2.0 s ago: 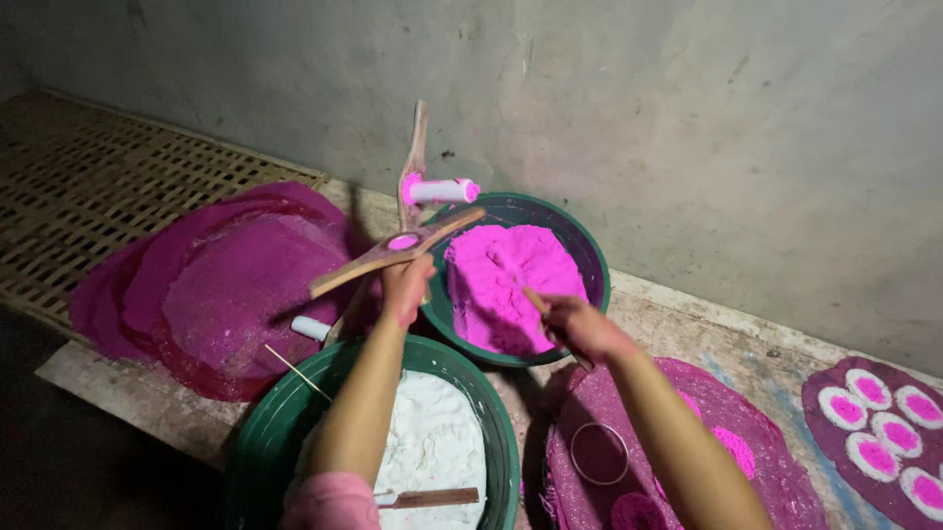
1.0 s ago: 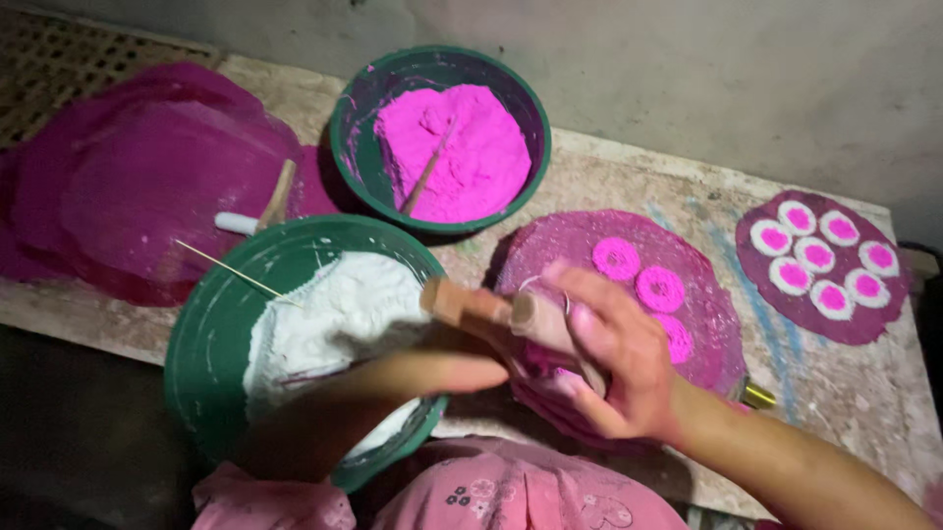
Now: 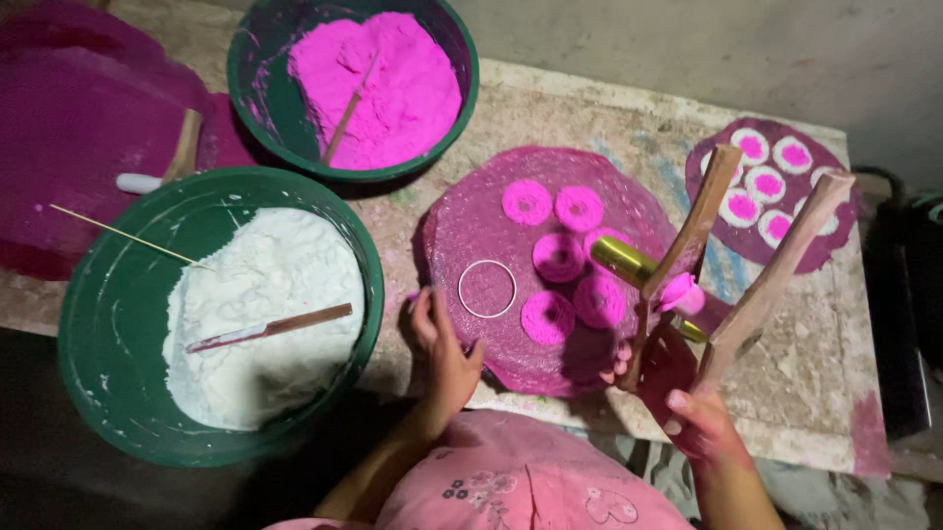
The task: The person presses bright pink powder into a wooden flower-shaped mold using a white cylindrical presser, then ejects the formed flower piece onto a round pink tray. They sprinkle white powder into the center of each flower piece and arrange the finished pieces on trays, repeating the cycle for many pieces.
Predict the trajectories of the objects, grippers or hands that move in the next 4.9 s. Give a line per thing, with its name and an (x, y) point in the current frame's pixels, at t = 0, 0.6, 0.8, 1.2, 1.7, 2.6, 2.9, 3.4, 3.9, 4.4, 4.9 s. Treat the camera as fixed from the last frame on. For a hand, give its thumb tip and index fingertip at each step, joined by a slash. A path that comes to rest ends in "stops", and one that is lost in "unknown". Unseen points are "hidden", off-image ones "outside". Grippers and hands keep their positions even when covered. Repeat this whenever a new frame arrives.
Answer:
wooden dough press with brass nozzle, pink-stained: (693, 297) (697, 331) (592, 329) (557, 312) (506, 286) (508, 292) (558, 283) (678, 277) (706, 284) (704, 288) (533, 231)
thin white ring mold: (486, 289) (500, 306) (495, 308) (484, 310) (484, 310) (484, 310) (484, 310) (496, 304) (497, 247) (505, 254) (501, 256)
left hand: (482, 336)/(432, 282) (503, 342)/(494, 267) (488, 266)/(512, 229) (449, 251)/(470, 226) (390, 225)/(415, 216) (412, 218)/(427, 221) (454, 219)/(481, 227) (504, 340)/(505, 262) (507, 281)/(495, 201) (505, 245)/(493, 202) (410, 163)/(448, 173)
right hand: (674, 398)/(644, 321) (673, 424)/(651, 355) (646, 401)/(591, 367) (623, 338)/(591, 372) (553, 313)/(559, 336) (547, 318)/(552, 335) (609, 308)/(614, 323) (731, 333)/(660, 315) (764, 352)/(677, 325) (756, 352)/(676, 324) (582, 233)/(581, 284)

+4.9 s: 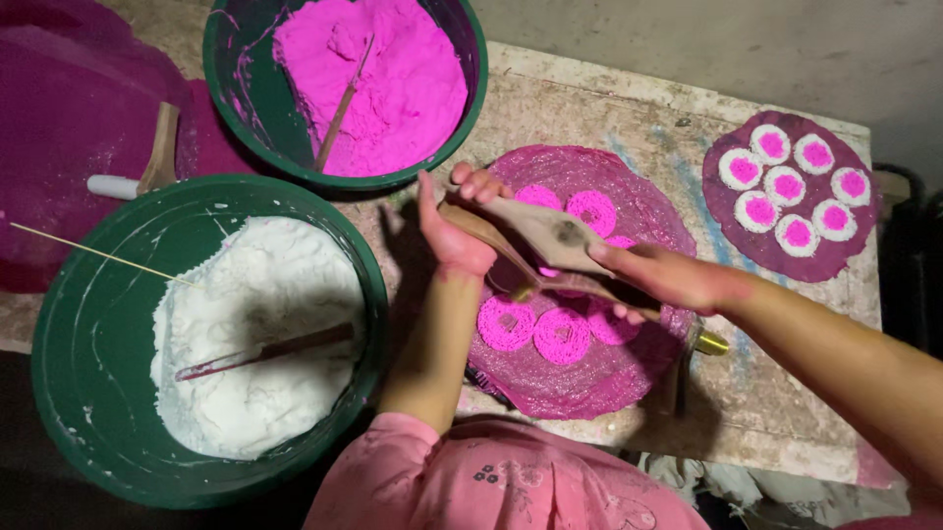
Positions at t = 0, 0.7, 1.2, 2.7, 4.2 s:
wooden dough press with brass nozzle, pink-stained: (548, 247) (539, 228) (524, 240) (738, 277) (425, 495)
thin white ring mold: (511, 274) (511, 274) (511, 274) (476, 208) (460, 301)
left hand: (416, 172)/(457, 183) (420, 164)/(449, 179) (405, 170)/(434, 187) (496, 232)/(460, 154) (403, 500)/(419, 468)
right hand: (601, 251)/(595, 300) (574, 239)/(592, 258) (559, 249)/(568, 270) (770, 334)/(702, 322) (458, 529)/(458, 436)

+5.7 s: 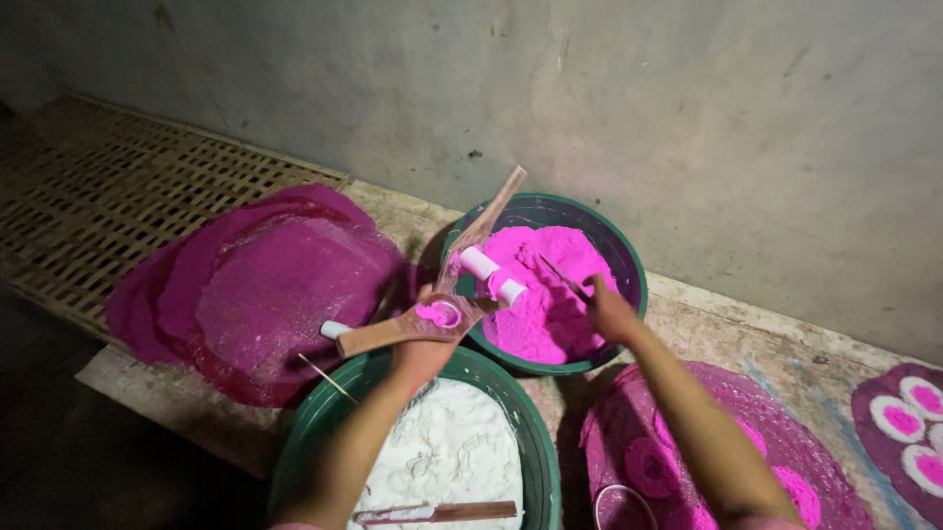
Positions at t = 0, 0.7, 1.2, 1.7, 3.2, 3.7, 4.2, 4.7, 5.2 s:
wooden dough press with brass nozzle, pink-stained: (449, 294) (492, 285) (514, 278) (482, 276) outside outside outside outside outside
thin white ring mold: (625, 511) (625, 511) (625, 511) (625, 511) (625, 511) (625, 511) (625, 511) outside outside
wooden-handled knife, pink-coated: (572, 286) (571, 303) (544, 298) (530, 298) (584, 344) stops
left hand: (472, 316)/(457, 298) (494, 314)/(497, 275) (515, 305)/(508, 258) (502, 290)/(483, 252) outside outside outside/(581, 529) outside/(608, 525) outside/(627, 518)
right hand: (571, 297)/(571, 268) (594, 309)/(569, 307) (554, 308)/(562, 316) (559, 324)/(548, 300) outside outside outside outside outside

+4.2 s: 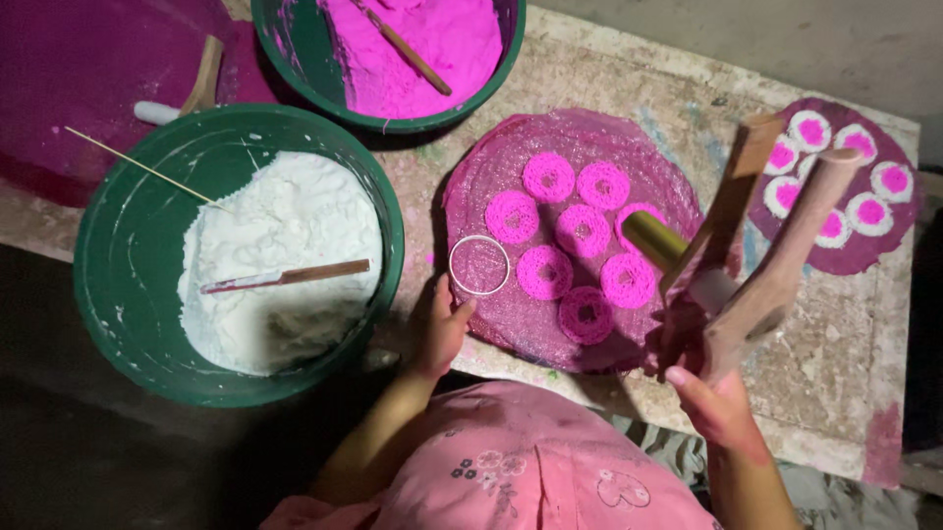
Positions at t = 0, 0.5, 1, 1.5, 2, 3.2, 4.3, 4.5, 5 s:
wooden dough press with brass nozzle, pink-stained: (715, 287) (689, 300) (658, 306) (539, 286) (517, 277) (544, 261) (809, 327) (865, 350) (806, 348)
thin white ring mold: (479, 265) (491, 298) (497, 300) (496, 308) (496, 308) (496, 308) (484, 310) (435, 358) (416, 333)
left hand: (475, 305)/(465, 280) (502, 334)/(461, 262) (518, 334)/(476, 252) (412, 210)/(446, 219) (402, 223)/(427, 231) (462, 238)/(512, 260) (505, 344)/(459, 282) (457, 381)/(410, 324) (433, 354)/(396, 308)
right hand: (671, 374)/(672, 321) (653, 387)/(649, 334) (647, 398)/(625, 356) (600, 288)/(594, 342) (565, 293)/(582, 324) (592, 282)/(597, 306) (819, 378)/(767, 346) (809, 369)/(819, 396) (774, 372)/(827, 393)

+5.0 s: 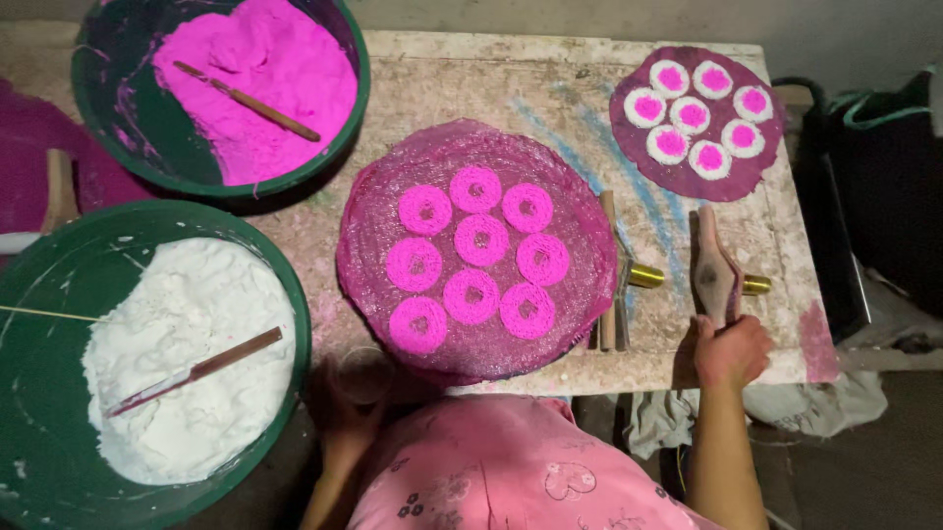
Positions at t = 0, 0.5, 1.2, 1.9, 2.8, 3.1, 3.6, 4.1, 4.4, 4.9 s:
wooden dough press with brass nozzle, white-stained: (619, 272) (623, 271) (474, 305) (257, 524) outside (4, 430) (20, 413) (111, 344) (155, 353) (98, 348)
wooden-handled knife, white-coated: (196, 372) (196, 372) (196, 372) (196, 372) (195, 358) (176, 335) (226, 404) (152, 333) (144, 372) (109, 358)
left hand: (384, 391)/(330, 358) (408, 350)/(395, 320) (491, 363)/(499, 308) (246, 513)/(271, 470) (56, 405)/(11, 395) (66, 413)/(45, 404) (76, 402)/(18, 399) (163, 385)/(71, 322) (190, 361)/(143, 311) (156, 355)/(45, 319)
right hand: (700, 305)/(749, 309) (608, 299)/(636, 261) (544, 364)/(550, 346) (294, 510)/(343, 458) (239, 349)/(212, 333) (209, 333)/(199, 326) (260, 392)/(261, 390) (193, 319)/(211, 308) (201, 363)/(172, 345) (181, 351)/(134, 333)

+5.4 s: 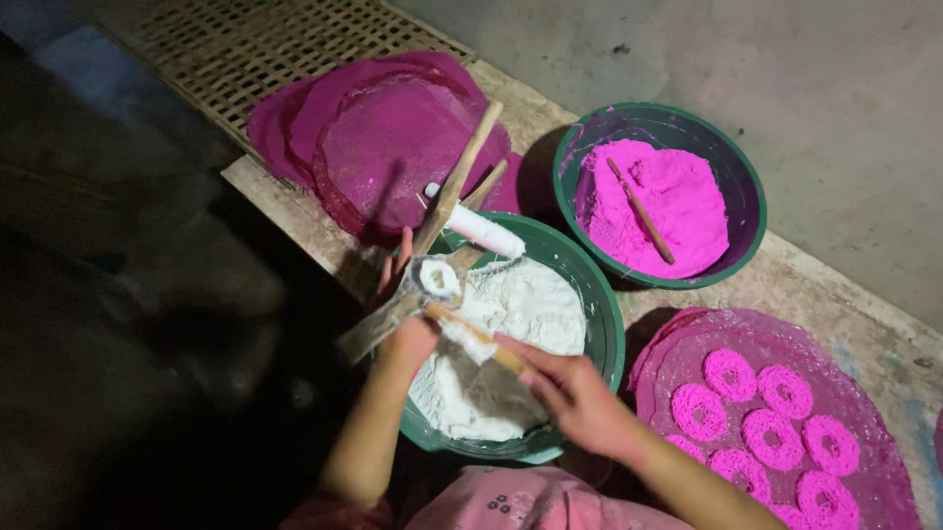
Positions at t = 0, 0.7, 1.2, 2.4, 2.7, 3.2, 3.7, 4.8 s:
wooden dough press with brass nozzle, white-stained: (438, 265) (506, 285) (722, 463) (779, 524) (755, 468) (734, 458) (816, 490) (759, 407)
wooden-handled knife, white-coated: (486, 342) (517, 346) stops
left hand: (464, 293)/(410, 222) (497, 338)/(513, 334) (669, 474)/(653, 434) (696, 405)/(794, 372) (651, 348)/(677, 362) (634, 341)/(656, 360) (736, 367)/(756, 369) (685, 294)/(701, 310)
right hand: (526, 369)/(507, 327) (586, 323)/(572, 262) (830, 495)/(934, 414) outside (819, 512)/outside (783, 505)/(757, 519) outside (802, 448)/(783, 451)

